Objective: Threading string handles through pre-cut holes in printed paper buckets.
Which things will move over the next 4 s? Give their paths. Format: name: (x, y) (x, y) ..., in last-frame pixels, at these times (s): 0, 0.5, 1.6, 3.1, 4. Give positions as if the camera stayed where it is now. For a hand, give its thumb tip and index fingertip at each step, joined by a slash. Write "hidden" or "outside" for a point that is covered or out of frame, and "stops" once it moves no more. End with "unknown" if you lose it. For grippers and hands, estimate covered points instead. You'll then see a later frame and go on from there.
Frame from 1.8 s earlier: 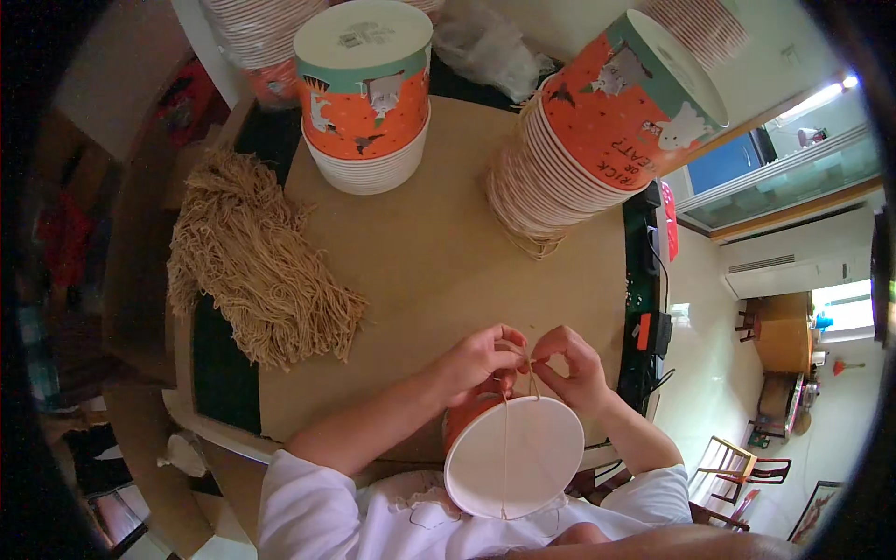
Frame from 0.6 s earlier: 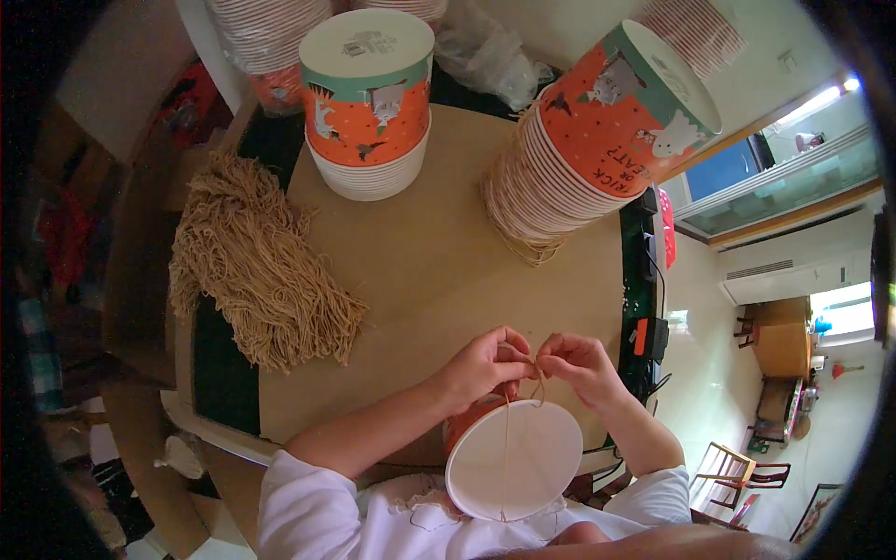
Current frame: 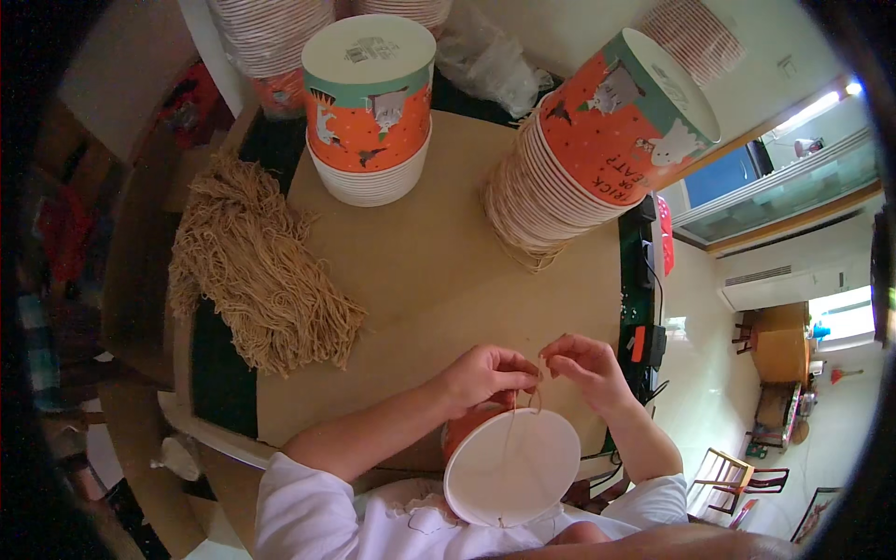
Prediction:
left hand: (533, 379)/(539, 376) (533, 377)/(539, 376) (538, 377)/(542, 379) (525, 365)/(524, 358) (521, 356)/(514, 342)
right hand: (552, 361)/(545, 357) (547, 371)/(542, 365) (549, 373)/(548, 366) (540, 381)/(541, 373) (542, 408)/(541, 400)

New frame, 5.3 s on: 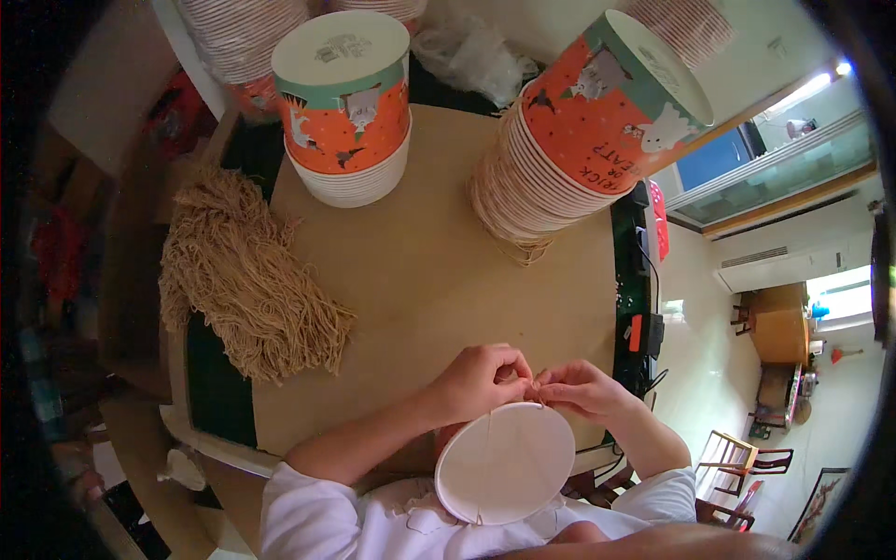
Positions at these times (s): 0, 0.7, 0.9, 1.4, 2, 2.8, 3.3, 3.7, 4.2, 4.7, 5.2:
orange printed paper bucket: (504, 458) (505, 463) (505, 463) (507, 464) (512, 441) (516, 414) (503, 422) (606, 361) (752, 111) (652, 76) (631, 90)
tan twine string: (491, 426) (492, 430) (492, 431) (495, 431) (551, 372) hidden hidden hidden hidden hidden hidden
left hand: (527, 387)/(523, 383) (527, 381)/(520, 378) (526, 379)/(518, 376) (527, 380)/(520, 378) (548, 375)/(544, 367) (514, 367)/(506, 369) (529, 468)/(535, 461) (528, 478)/(550, 475) (526, 336)/(538, 329) (568, 228)/(567, 203) (563, 223)/(579, 192)
right hand: (543, 386)/(533, 396) (542, 400)/(541, 405) (544, 404)/(544, 410) (541, 391)/(538, 403) (557, 372)/(549, 363) (544, 373)/(533, 361) (559, 420)/(553, 365) (683, 401)/(702, 369) (834, 234)/(858, 201) (747, 148)/(756, 104) (717, 156)/(722, 95)

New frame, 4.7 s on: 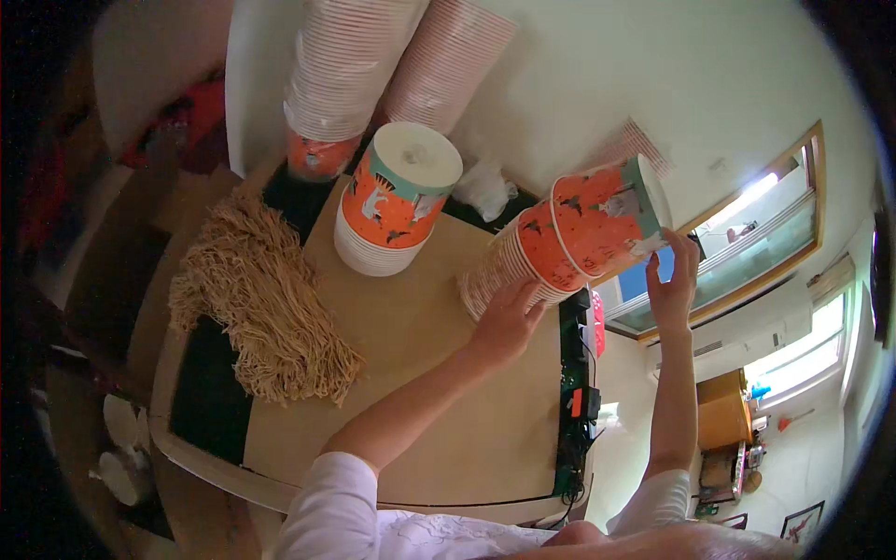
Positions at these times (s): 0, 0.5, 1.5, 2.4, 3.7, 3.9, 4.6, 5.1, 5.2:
orange printed paper bucket: (608, 214) (592, 223) (581, 231) stops
orange printed paper bucket: (400, 185) (400, 185) (400, 185) (405, 186) (476, 436) (481, 430) (497, 423) (494, 413) (497, 410)
left hand: (538, 314)/(539, 297) (534, 311)/(548, 290) (523, 290)/(515, 280) (425, 306)/(420, 282) (432, 423)/(429, 398) (442, 413)/(434, 391) (341, 336)/(343, 331) (338, 331)/(338, 328) (337, 332)/(336, 330)
right hand: (663, 259)/(670, 231) (642, 266)/(648, 228) (640, 266)/(632, 236) (444, 217)/(447, 192) (513, 428)/(505, 419) (527, 430)/(520, 417) (541, 413)/(545, 399) (535, 394)/(536, 386) (536, 387)/(538, 378)

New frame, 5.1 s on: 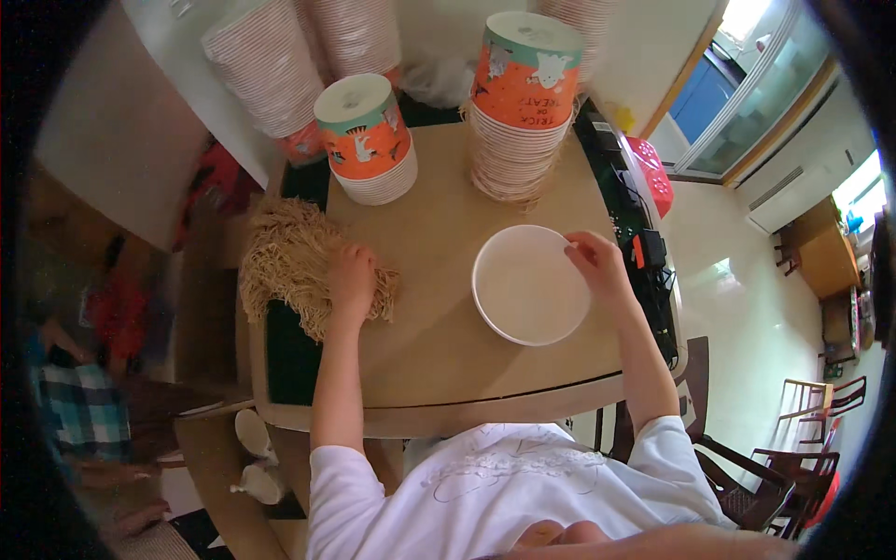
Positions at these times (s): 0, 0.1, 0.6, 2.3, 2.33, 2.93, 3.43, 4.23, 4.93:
orange printed paper bucket: (532, 284) (534, 281) (538, 281) (544, 322) (544, 322) (546, 324) (546, 324) (548, 321) (555, 320)
tan twine string: hidden hidden (409, 330) (555, 396) stops
left hand: (370, 264)/(370, 262) (370, 266)/(369, 264) (471, 344)/(468, 341) (507, 301)/(512, 274) (512, 306)/(518, 277) (532, 285)/(528, 290) (528, 274)/(520, 276) (504, 274)/(517, 267) (509, 282)/(520, 274)
right hand: (570, 252)/(570, 244) (567, 244)/(567, 234) (537, 352)/(530, 338) (538, 294)/(533, 294) (540, 295)/(536, 292) (544, 291)/(545, 291) (541, 281)/(537, 287) (525, 281)/(531, 290) (527, 283)/(522, 290)

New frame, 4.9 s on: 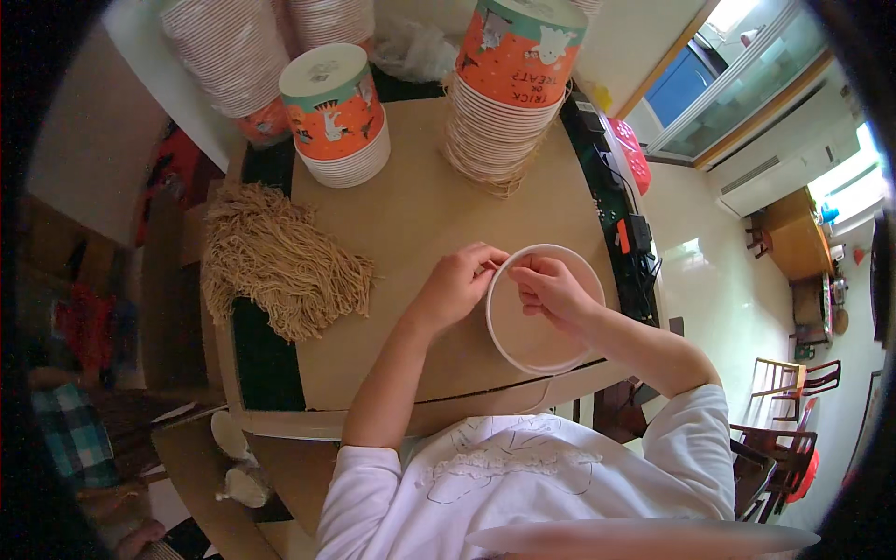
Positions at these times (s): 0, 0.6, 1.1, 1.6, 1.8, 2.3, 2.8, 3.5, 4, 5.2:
orange printed paper bucket: (545, 308) (555, 278) (550, 330) (535, 343) (536, 344) (536, 342) (532, 341) (532, 346) (544, 345) (548, 347)
tan twine string: (546, 389) (468, 294) (516, 276) (528, 265) (524, 266) (525, 272) (522, 275) (520, 280) stops
left hand: (496, 269)/(508, 260) (501, 254)/(507, 258) (511, 253)/(513, 256) (526, 275)/(523, 277) (521, 277)/(519, 277) (522, 275)/(517, 278) (512, 281)/(514, 269) (511, 284)/(508, 288) (514, 274)/(517, 284) (517, 289)/(512, 283)
right hand: (514, 269)/(509, 277) (491, 344)/(457, 329) (522, 264)/(524, 267) (541, 235)/(539, 234) (535, 256)/(526, 237) (533, 263)/(530, 260) (521, 260)/(519, 258) (531, 272)/(528, 272) (532, 284)/(530, 278) (528, 280)/(527, 277)

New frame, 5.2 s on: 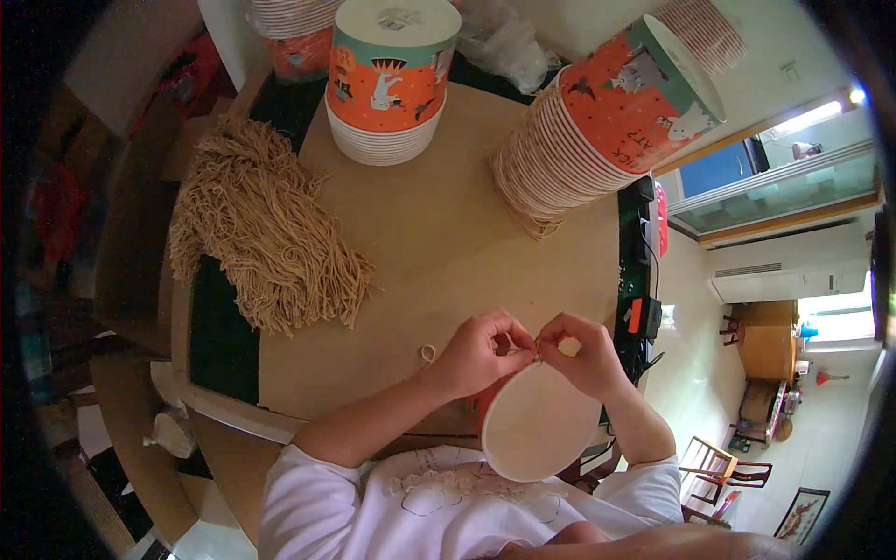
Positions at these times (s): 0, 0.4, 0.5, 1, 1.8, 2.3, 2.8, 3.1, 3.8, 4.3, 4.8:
left hand: (530, 354)/(526, 345) (526, 339)/(528, 333) (525, 336)/(526, 333) (522, 332)/(522, 329) (535, 354)/(537, 345) (528, 348)/(533, 335) (532, 327)/(527, 328) (533, 318)/(526, 317) (527, 328)/(528, 327) stops

